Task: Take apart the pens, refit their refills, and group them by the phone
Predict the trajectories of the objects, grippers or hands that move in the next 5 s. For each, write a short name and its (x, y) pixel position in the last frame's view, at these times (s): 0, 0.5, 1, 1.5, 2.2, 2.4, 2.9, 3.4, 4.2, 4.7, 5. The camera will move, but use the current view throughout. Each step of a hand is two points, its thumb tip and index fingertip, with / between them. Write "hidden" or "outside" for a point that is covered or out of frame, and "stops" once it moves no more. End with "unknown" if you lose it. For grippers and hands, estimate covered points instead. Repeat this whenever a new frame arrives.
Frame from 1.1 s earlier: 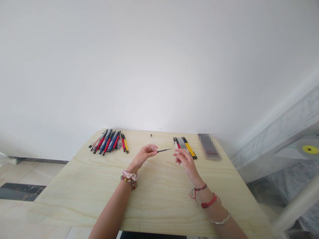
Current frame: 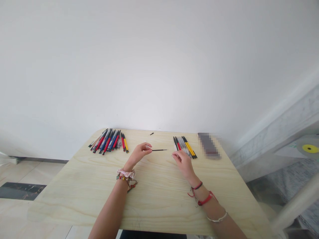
black pen refill: (159, 150) (160, 153) (164, 155) (163, 155) (163, 155) (163, 155) (163, 155) (163, 153) (160, 148) stops
frosted white pen grip section: (179, 149) (179, 151) (174, 154) (169, 157) (162, 157) (162, 155) (168, 154) (169, 159) (167, 161) stops
small metal pen spring: (170, 155) (168, 155) (170, 154) hidden hidden hidden (154, 153) stops
left hand: (152, 150)/(151, 147) (153, 152)/(153, 149) (157, 155)/(157, 153) (152, 150)/(157, 149) (149, 151)/(149, 149) (149, 151)/(148, 149) (150, 150)/(151, 149) (158, 160)/(159, 159) (149, 149)/(148, 148) (147, 148)/(145, 149) (145, 147)/(144, 148)
right hand: (174, 154)/(172, 155) (174, 156)/(171, 153) (173, 155)/(170, 154) (171, 161)/(167, 159) (165, 166)/(160, 163) (165, 166)/(159, 162) (170, 158)/(166, 157) (171, 160)/(168, 159) (169, 164)/(167, 160) (169, 161)/(167, 160) (169, 155)/(167, 155)

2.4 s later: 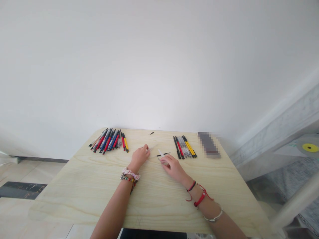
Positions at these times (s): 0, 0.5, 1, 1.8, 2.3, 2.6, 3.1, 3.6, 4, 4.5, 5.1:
clear pen barrel: (152, 148) (152, 147) (151, 148) (152, 148) (150, 146) (149, 145) (146, 141) (144, 140) (144, 140) (143, 140) (147, 142)
black pen refill: (163, 155) (163, 155) (163, 152) (160, 148) stops
frosted white pen grip section: (162, 155) (168, 153) (169, 158) (167, 160) stops
left hand: (149, 150)/(148, 149) (150, 149)/(151, 148) (158, 159)/(159, 158) (149, 148)/(148, 147) (147, 148)/(145, 148) (145, 146)/(144, 148) (142, 143)/(143, 144) (141, 143)/(142, 143) (140, 143)/(141, 143) (140, 144)/(140, 143) (143, 144)/(144, 144)
right hand: (165, 165)/(159, 162) (170, 157)/(166, 156) (171, 159)/(168, 158) (169, 164)/(167, 159) (169, 161)/(167, 159) (169, 155)/(167, 155) (157, 134)/(154, 132) (153, 133)/(152, 134) (151, 132)/(149, 133) (147, 134)/(147, 134) (155, 137)/(154, 139)

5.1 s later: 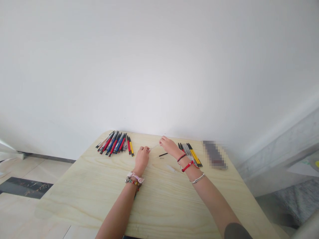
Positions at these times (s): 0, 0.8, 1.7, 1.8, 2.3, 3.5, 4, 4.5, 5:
clear pen barrel: (153, 147) (158, 147) (163, 152) (163, 152) (162, 152) (155, 147) (153, 150) stops
small black pen plunger: hidden (172, 140) (171, 147) (170, 147) hidden hidden hidden hidden hidden
left hand: (148, 150)/(149, 149) (157, 150)/(160, 151) (159, 154)/(162, 154) (159, 154)/(162, 154) (159, 153)/(161, 153) (155, 150)/(156, 150) (150, 152)/(150, 152) (149, 153)/(149, 151) (150, 151)/(150, 149)
right hand: (161, 143)/(160, 145) (172, 142)/(171, 140) (173, 146)/(171, 143) (172, 147)/(170, 144) (170, 148)/(167, 146) (172, 167)/(171, 167) (170, 163)/(169, 163) (166, 159)/(164, 160) (164, 156)/(163, 159)

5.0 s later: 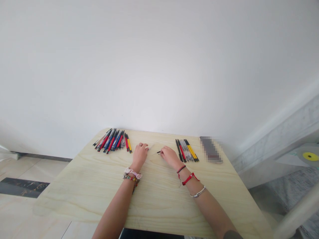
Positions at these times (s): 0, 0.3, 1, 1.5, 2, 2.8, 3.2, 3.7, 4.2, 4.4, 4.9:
clear pen barrel: (151, 147) hidden hidden hidden hidden (151, 148) (152, 147) (163, 148) (165, 148) (165, 148) (165, 152)
black pen refill: (161, 151) (162, 150) (163, 151) (165, 150) (166, 150) (171, 152) (175, 150) (179, 147) (179, 147) (179, 147) (173, 150)
small metal pen spring: (159, 154) (163, 153) (173, 150) (178, 149) (176, 150) hidden hidden hidden hidden hidden hidden
left hand: (148, 147)/(149, 145) (157, 151)/(158, 149) (156, 151)/(156, 152) (157, 150)/(158, 151) (158, 150)/(158, 151) (164, 153)/(165, 155) (152, 148)/(150, 144) (157, 149)/(159, 149) (159, 150)/(160, 149) (159, 150)/(161, 148) (162, 152)/(164, 150)
right hand: (162, 152)/(161, 155) (166, 154)/(164, 156) (175, 151)/(172, 151) (178, 149)/(178, 146) (177, 150)/(178, 146) (172, 153)/(172, 150) (176, 150)/(176, 148) (181, 147)/(181, 146) (181, 147)/(181, 145) (180, 147)/(180, 146) (174, 151)/(174, 149)

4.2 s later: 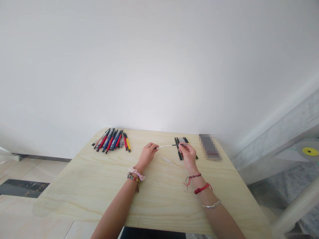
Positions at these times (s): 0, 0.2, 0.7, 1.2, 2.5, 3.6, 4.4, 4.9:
black pen refill: (177, 145) (177, 145) (171, 149) (172, 148) (171, 149) (167, 144) stops
frosted white pen grip section: (167, 160) (167, 160) (167, 160) (167, 160) (167, 160) (182, 143) stops
right hand: (179, 145)/(179, 143) (178, 145)/(179, 144) (172, 149)/(173, 147) (173, 149)/(173, 147) (172, 150)/(172, 148) (181, 144)/(179, 143) (183, 144)/(184, 141) (181, 145)/(183, 142)

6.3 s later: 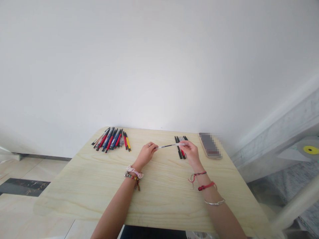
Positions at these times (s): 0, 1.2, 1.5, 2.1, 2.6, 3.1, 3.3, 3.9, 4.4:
frosted white pen grip section: (180, 144) (176, 148) (176, 148) (176, 149) (176, 150) (175, 147) stops
right hand: (180, 145)/(181, 143) (175, 149)/(176, 146) (175, 149)/(175, 146) (173, 149)/(175, 148) (173, 149)/(175, 151) (174, 149)/(174, 143) (174, 148)/(176, 150) (175, 147)/(176, 149) (175, 148)/(175, 146)

